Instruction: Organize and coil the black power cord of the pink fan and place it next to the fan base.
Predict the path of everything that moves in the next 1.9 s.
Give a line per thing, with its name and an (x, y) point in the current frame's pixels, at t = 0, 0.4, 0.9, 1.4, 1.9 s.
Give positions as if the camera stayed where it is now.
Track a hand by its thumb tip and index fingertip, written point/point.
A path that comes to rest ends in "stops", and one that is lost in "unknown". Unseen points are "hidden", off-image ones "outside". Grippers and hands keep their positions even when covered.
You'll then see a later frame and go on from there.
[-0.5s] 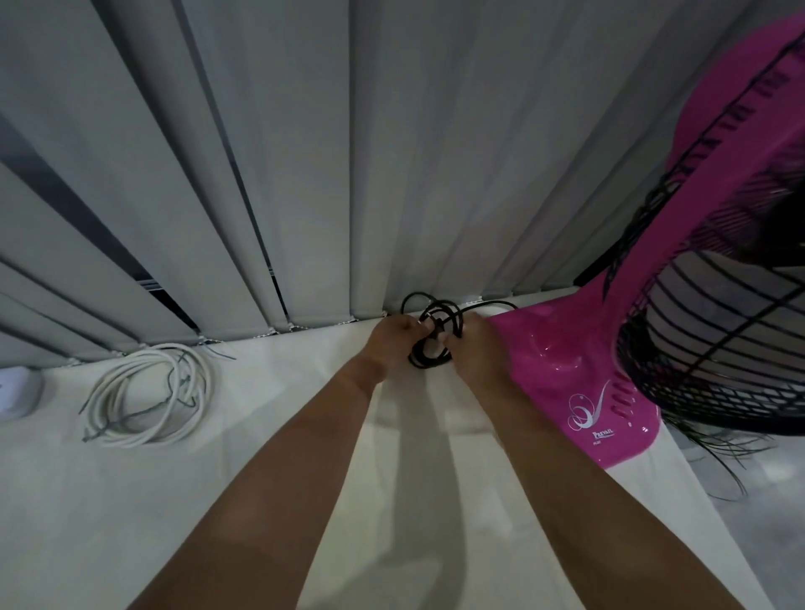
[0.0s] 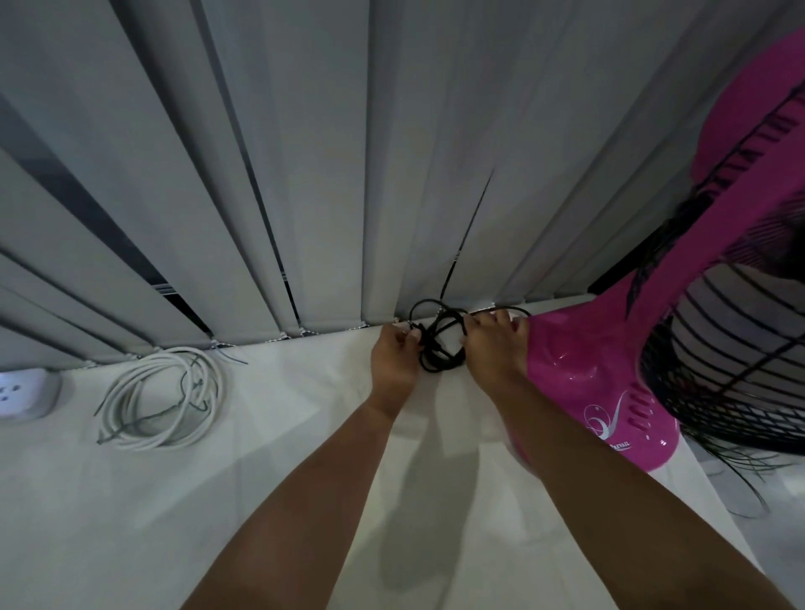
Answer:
left hand: (412, 328)/(410, 340) (391, 340)/(393, 350) (400, 340)/(395, 322) (432, 366)/(408, 321) (425, 364)/(404, 317)
right hand: (468, 337)/(467, 317) (467, 341)/(462, 305) (456, 343)/(466, 316) (446, 349)/(459, 315) (441, 359)/(451, 322)

